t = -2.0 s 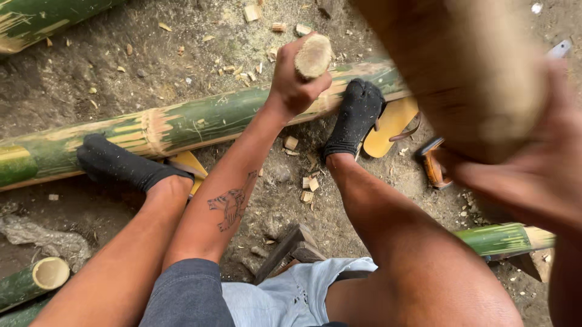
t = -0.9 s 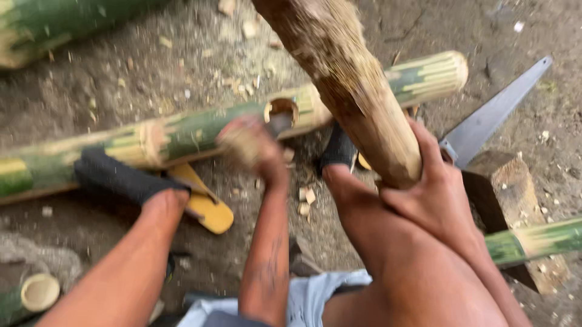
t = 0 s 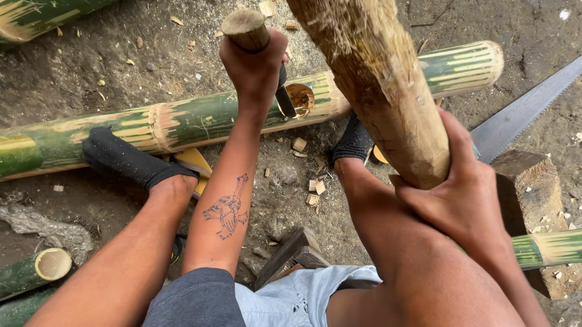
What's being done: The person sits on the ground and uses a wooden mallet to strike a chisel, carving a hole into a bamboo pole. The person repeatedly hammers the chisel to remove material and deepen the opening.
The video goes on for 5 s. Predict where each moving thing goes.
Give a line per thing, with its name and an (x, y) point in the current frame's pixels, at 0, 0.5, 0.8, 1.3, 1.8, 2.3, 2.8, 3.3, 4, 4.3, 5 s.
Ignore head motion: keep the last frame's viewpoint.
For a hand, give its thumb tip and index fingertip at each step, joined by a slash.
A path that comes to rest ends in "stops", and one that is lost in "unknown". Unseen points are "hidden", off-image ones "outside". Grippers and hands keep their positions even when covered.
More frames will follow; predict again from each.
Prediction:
thick frayed wooden mallet: (373, 64) (256, 55) (371, 35) (392, 57) (343, 71) (358, 59) (243, 66) (262, 62) (367, 56) (363, 28) (386, 6)
wooden-handled chisel: (264, 64) (266, 90) (263, 83) (272, 86) (283, 71) (246, 86) (245, 92) (254, 85) (267, 76) (277, 65) (275, 68)
left hand: (280, 36)/(274, 37) (275, 57)/(272, 64) (280, 66)/(278, 68) (292, 76)/(289, 80) (288, 46)/(285, 46) (245, 52)/(248, 57) (266, 71)/(259, 65) (301, 67)/(290, 66) (280, 55)/(270, 58) (293, 53)/(288, 48) (299, 51)/(291, 58)
right hand: (398, 180)/(442, 105) (383, 157)/(384, 51) (376, 147)/(392, 23) (362, 157)/(401, 5) (388, 186)/(425, 100) (385, 173)/(434, 86) (386, 160)/(373, 60) (386, 169)/(382, 70) (408, 174)/(433, 103) (385, 142)/(421, 73) (408, 117)/(467, 14)

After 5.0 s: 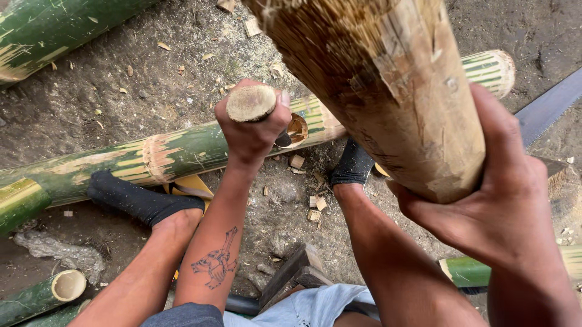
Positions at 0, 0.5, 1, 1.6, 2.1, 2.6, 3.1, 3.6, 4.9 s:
thick frayed wooden mallet: (373, 68) (282, 82) (258, 113) (281, 106) (353, 80) (265, 103) (254, 122) (271, 167) (370, 83)
wooden-handled chisel: (261, 114) (273, 128) (267, 142) (265, 129) (264, 119) hidden hidden hidden (273, 130)
left hand: (286, 95)/(277, 101) (310, 123)/(298, 118) (310, 150)/(302, 116) (300, 94)/(294, 89) (284, 95)/(280, 96) (316, 124)/(300, 118) (314, 124)/(307, 115) (320, 145)/(315, 140) (298, 110)/(296, 111)
right hand: (400, 187)/(466, 90) (404, 216)/(413, 113) (382, 237)/(392, 144) (380, 232)/(392, 154) (384, 196)/(419, 110) (401, 224)/(402, 131) (370, 231)/(378, 147) (372, 240)/(361, 160) (391, 201)/(431, 96)

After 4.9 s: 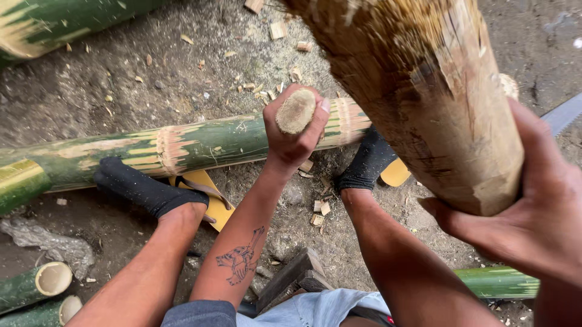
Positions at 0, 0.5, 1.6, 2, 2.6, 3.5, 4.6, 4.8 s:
thick frayed wooden mallet: (418, 77) (462, 129) (368, 105) (442, 127) (353, 88) (395, 61) (319, 111) (285, 106)
wooden-handled chisel: (296, 122) (300, 127) (274, 98) (313, 129) (313, 142) (295, 94) (312, 134) (302, 129)
left hand: (324, 103)/(322, 104) (321, 124)/(318, 126) (281, 74)/(281, 75) (336, 131)/(332, 127) (333, 134)/(327, 132) (326, 73)/(317, 78) (328, 128)/(325, 122) (327, 119)/(324, 119)
right hand: (428, 198)/(483, 94) (445, 254)/(502, 136) (421, 239)/(456, 156) (424, 243)/(496, 147) (407, 215)/(433, 133) (403, 173)/(447, 81) (412, 245)/(429, 154) (398, 230)/(416, 152)

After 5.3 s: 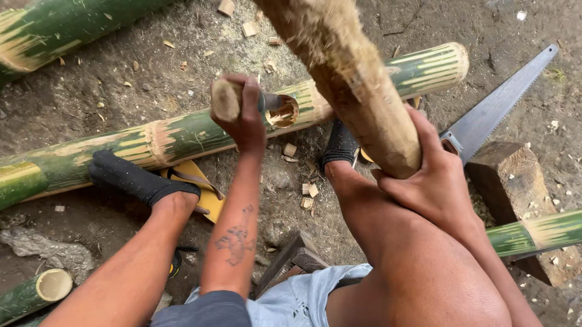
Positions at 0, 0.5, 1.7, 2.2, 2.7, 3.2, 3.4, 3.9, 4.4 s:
thick frayed wooden mallet: (341, 68) (279, 103) (356, 62) (332, 54) (338, 33) (288, 58) (399, 52) (368, 41) (327, 67)
wooden-handled chisel: (250, 102) hidden (260, 83) (272, 95) (271, 84) (281, 103) (281, 90) stops
left hand: (253, 86)/(254, 89) (308, 129)/(309, 123) (280, 75)/(264, 61) (281, 95)/(277, 82) (285, 88)/(277, 68) (296, 88)/(294, 69) (293, 91)/(289, 77) (290, 87)/(279, 61) (290, 88)/(280, 70)
right hand: (380, 177)/(410, 105) (372, 178)/(371, 112) (382, 170)/(414, 108) (379, 165)/(409, 82) (385, 151)/(415, 65) (366, 166)/(377, 97) (395, 158)/(457, 60) (391, 156)/(422, 82) (367, 171)/(385, 115)

